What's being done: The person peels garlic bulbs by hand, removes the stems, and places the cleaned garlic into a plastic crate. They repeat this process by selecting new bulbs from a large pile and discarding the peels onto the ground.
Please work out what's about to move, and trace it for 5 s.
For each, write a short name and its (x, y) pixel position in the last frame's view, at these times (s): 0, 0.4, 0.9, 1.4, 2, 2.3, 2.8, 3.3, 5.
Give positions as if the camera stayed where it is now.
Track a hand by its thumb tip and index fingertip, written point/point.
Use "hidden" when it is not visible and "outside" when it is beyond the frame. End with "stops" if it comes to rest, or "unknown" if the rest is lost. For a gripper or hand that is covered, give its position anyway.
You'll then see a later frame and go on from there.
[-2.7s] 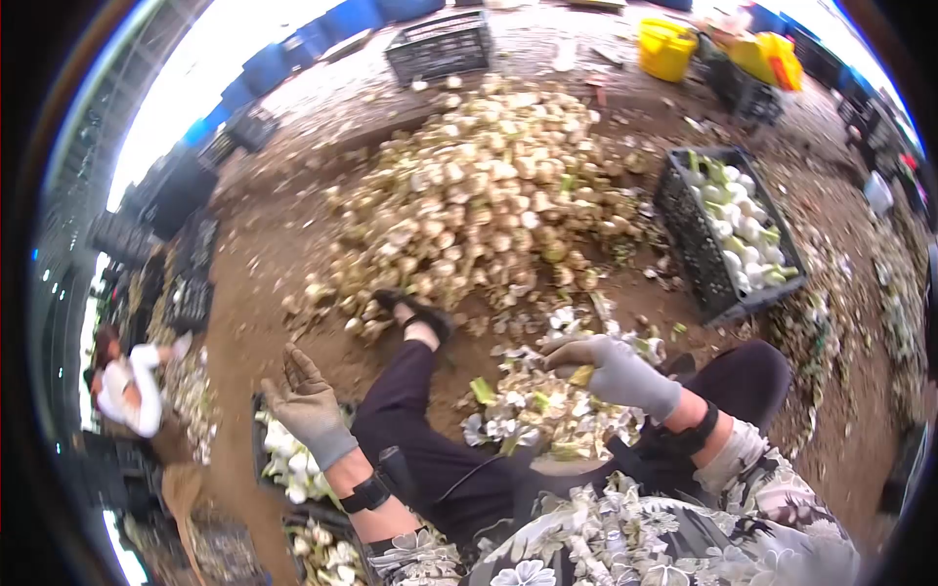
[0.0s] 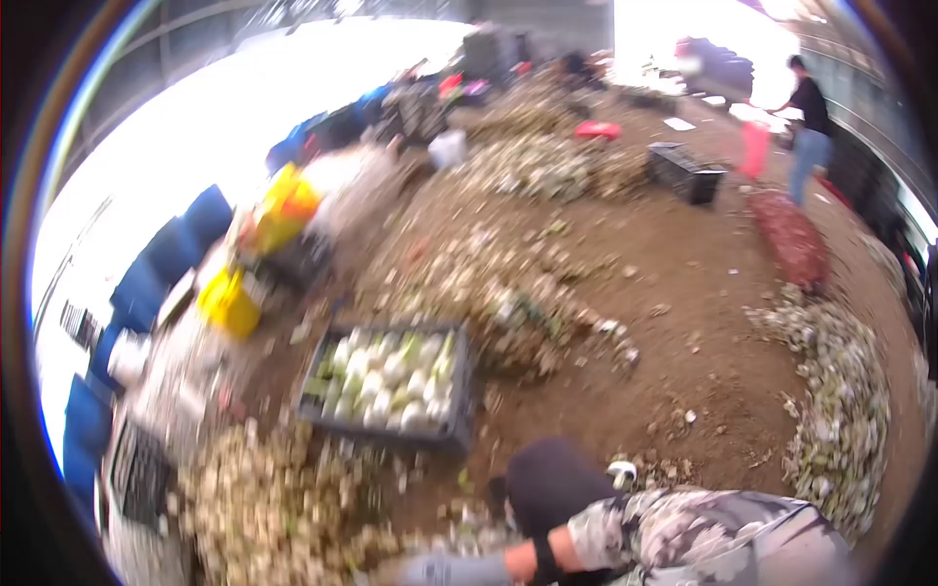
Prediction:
right hand: outside/(367, 568) (386, 583)/outside outside outside outside outside outside outside unknown

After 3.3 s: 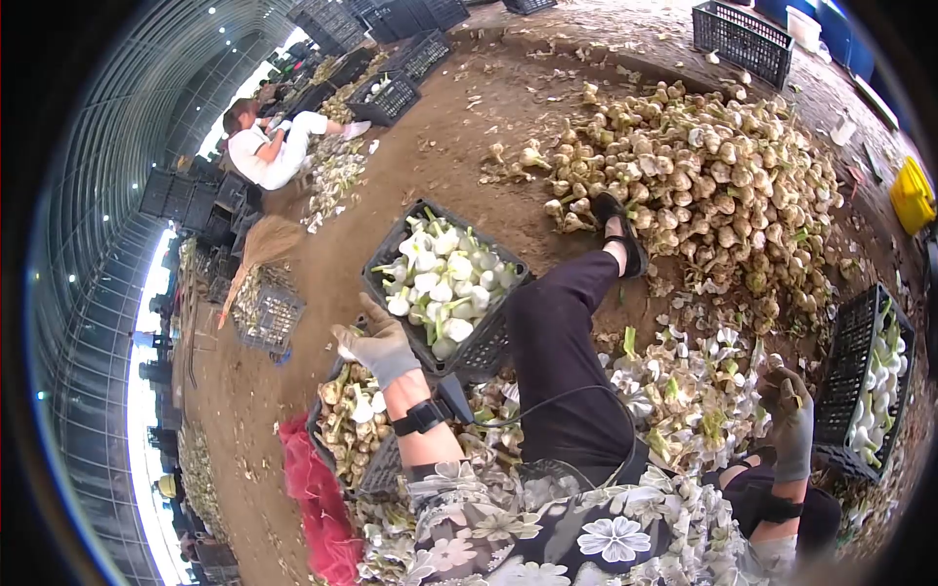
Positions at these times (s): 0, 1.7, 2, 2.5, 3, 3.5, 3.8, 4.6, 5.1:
garlic bulb: hidden hidden (826, 334) (830, 394) (820, 390) (818, 381) (811, 376) (794, 383) (810, 367)

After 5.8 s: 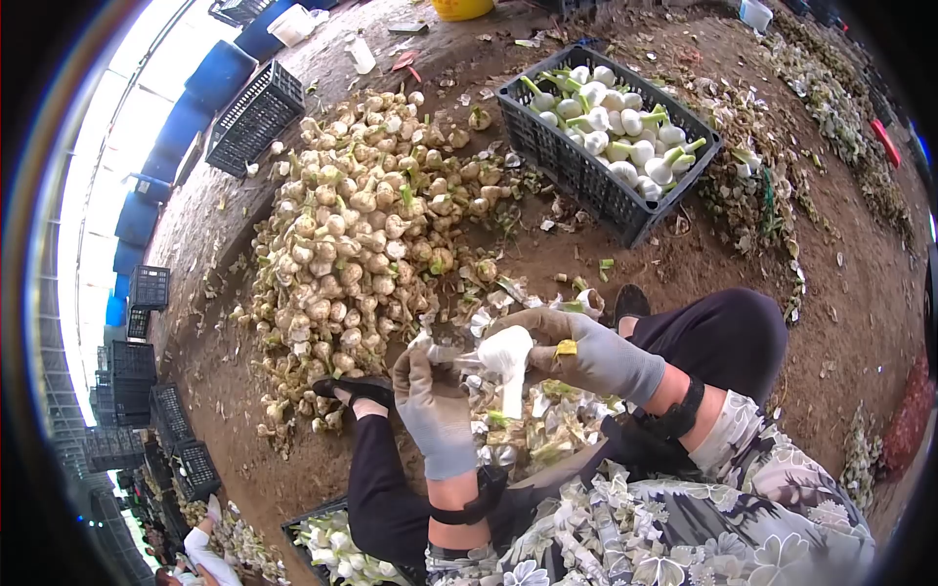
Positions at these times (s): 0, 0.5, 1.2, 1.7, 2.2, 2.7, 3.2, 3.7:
garlic bulb: (506, 353) (527, 345) (307, 456) outside hidden hidden hidden hidden
garlic bulb: hidden hidden hidden hidden hidden (384, 285) (393, 296) (477, 320)
left hand: (417, 355)/(419, 349) (361, 386)/(359, 375) (292, 466)/(304, 441) (265, 560)/(260, 539) (333, 322)/(331, 313) (399, 290)/(376, 279) (403, 298)/(379, 291) (491, 331)/(462, 293)
right hand: (523, 363)/(497, 335) (569, 334)/(502, 316) (518, 356)/(478, 325) (492, 366)/(466, 348) (494, 352)/(476, 352) (494, 329)/(479, 342) (481, 344)/(476, 351) (507, 305)/(499, 304)

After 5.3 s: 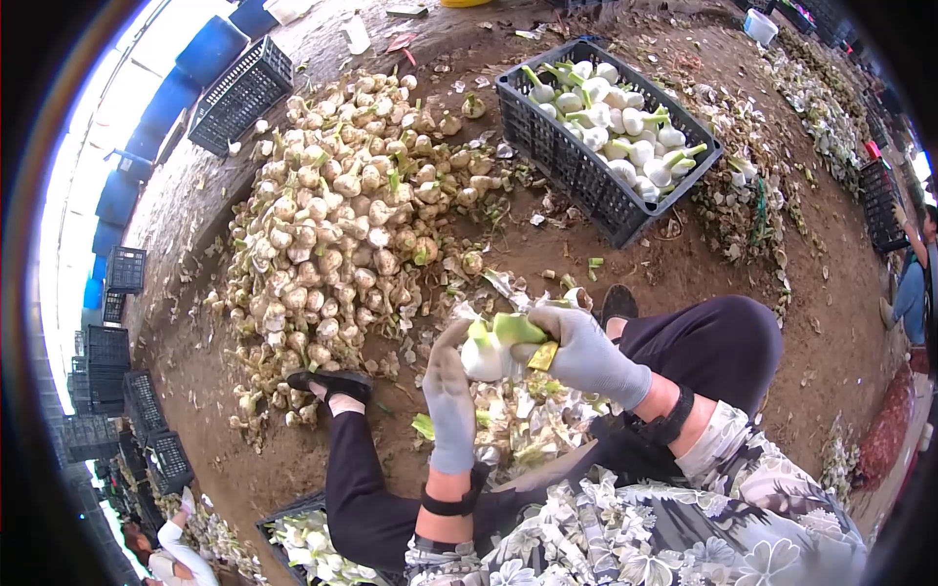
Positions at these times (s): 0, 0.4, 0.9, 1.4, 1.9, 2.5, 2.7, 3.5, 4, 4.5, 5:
garlic bulb: (485, 357) (474, 385) (391, 335) (582, 127) hidden hidden hidden hidden hidden hidden hidden
garlic bulb: hidden hidden hidden hidden (383, 260) (408, 292) (455, 321) (485, 346) (480, 363) (482, 385) (393, 337)
left hand: (475, 349)/(468, 324) (444, 362)/(473, 348) (363, 340)/(386, 310) (517, 202)/(518, 180) (391, 268)/(368, 249) (422, 299)/(401, 274) (462, 339)/(439, 294) (478, 370)/(453, 315) (450, 349)/(483, 329) (452, 362)/(494, 342) (361, 343)/(386, 311)
right hand: (515, 352)/(525, 346) (516, 372)/(515, 358) (538, 461)/(527, 449) (540, 411)/(535, 397) (518, 405)/(513, 382) (500, 380)/(495, 353) (509, 327)/(498, 320) (523, 348)/(528, 338) (520, 365)/(523, 356) (531, 373)/(534, 364) (554, 449)/(542, 429)

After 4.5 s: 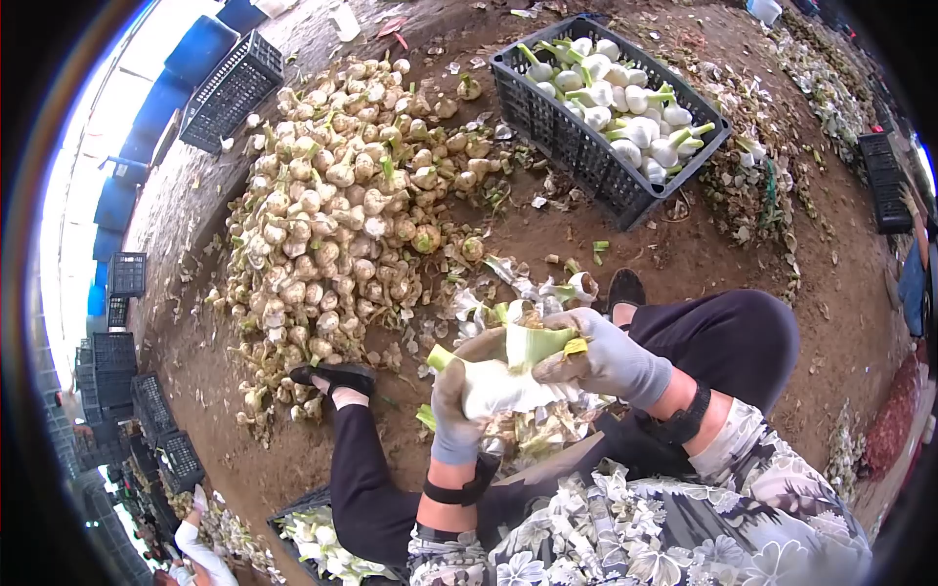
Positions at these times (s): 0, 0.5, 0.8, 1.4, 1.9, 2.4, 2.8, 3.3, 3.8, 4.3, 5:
garlic bulb: (481, 385) (388, 334) (420, 301) hidden hidden hidden hidden hidden hidden hidden hidden
garlic bulb: (427, 239) (427, 239) (427, 239) (427, 239) (437, 233) (516, 312) (487, 337) (521, 360) (495, 343) (497, 348) (501, 363)
left hand: (449, 362)/(494, 338) (356, 342)/(381, 307) (388, 290)/(410, 279) (465, 257)/(456, 245) (419, 250)/(425, 245) (494, 333)/(499, 305) (516, 363)/(461, 304) (527, 373)/(512, 330) (481, 360)/(483, 312) (504, 350)/(486, 316) (526, 367)/(502, 330)
right hand: (532, 374)/(535, 363) (557, 453)/(544, 431) (557, 421)/(556, 407) (558, 405)/(545, 395) (526, 390)/(511, 356) (518, 346)/(526, 272) (546, 314)/(549, 271) (534, 325)/(539, 334) (524, 349)/(524, 321) (532, 348)/(544, 337) (528, 369)/(523, 342)

